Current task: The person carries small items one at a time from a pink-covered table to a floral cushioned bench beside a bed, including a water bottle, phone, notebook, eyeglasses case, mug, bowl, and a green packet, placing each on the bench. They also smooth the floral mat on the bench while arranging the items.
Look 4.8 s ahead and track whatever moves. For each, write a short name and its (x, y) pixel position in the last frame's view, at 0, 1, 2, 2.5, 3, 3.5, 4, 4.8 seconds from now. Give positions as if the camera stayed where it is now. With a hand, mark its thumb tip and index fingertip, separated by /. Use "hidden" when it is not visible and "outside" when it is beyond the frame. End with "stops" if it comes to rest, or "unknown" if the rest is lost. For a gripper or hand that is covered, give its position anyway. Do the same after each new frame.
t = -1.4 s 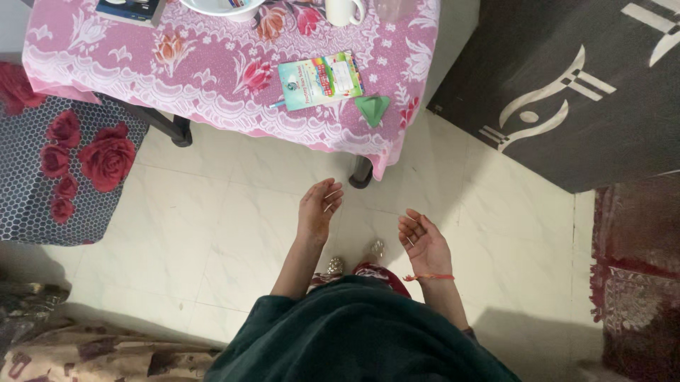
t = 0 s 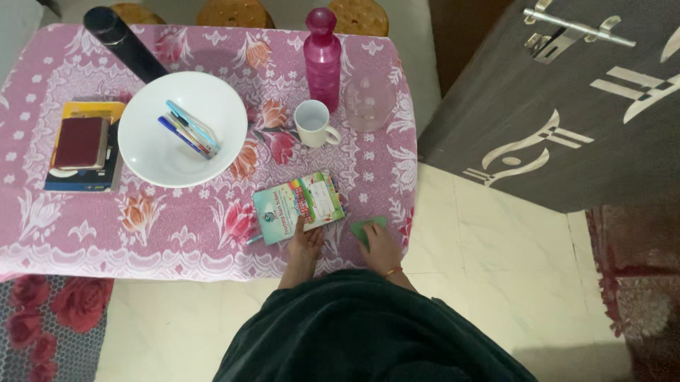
green triangular dish: (367, 229) (396, 249) outside outside outside outside outside outside
clear plastic bowl: (368, 101) (368, 101) (373, 110) (356, 106) (389, 110) (524, 263) outside outside
colorful green notebook: (299, 207) (323, 217) (348, 222) (348, 222) (348, 222) hidden hidden hidden
left hand: (299, 207)/(310, 213) (322, 227)/(326, 226) (391, 137)/(381, 99) (368, 126)/(366, 123) (381, 158)/(385, 158) (509, 307)/(507, 302) outside outside
right hand: (358, 242)/(361, 224) (400, 257)/(401, 251) outside outside outside outside outside outside

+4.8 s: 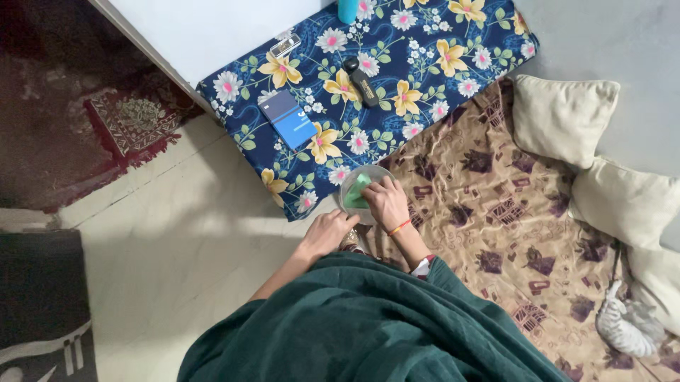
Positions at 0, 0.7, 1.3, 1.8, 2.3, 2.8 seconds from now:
green triangular dish: (358, 192) (340, 155) (340, 162) (399, 109) (435, 40) (437, 30)
clear plastic bowl: (365, 191) (349, 155) (350, 164) (408, 109) (443, 39) (443, 26)
left hand: (344, 227)/(353, 219) (323, 188)/(333, 180) (315, 179)/(330, 163) (307, 147)/(305, 136) (306, 124)/(300, 106) (293, 125)/(296, 113)
right hand: (368, 197)/(364, 194) (371, 154)/(379, 142) (368, 175)/(371, 173) (418, 114)/(415, 114) (445, 38)/(448, 39) (450, 22)/(448, 32)

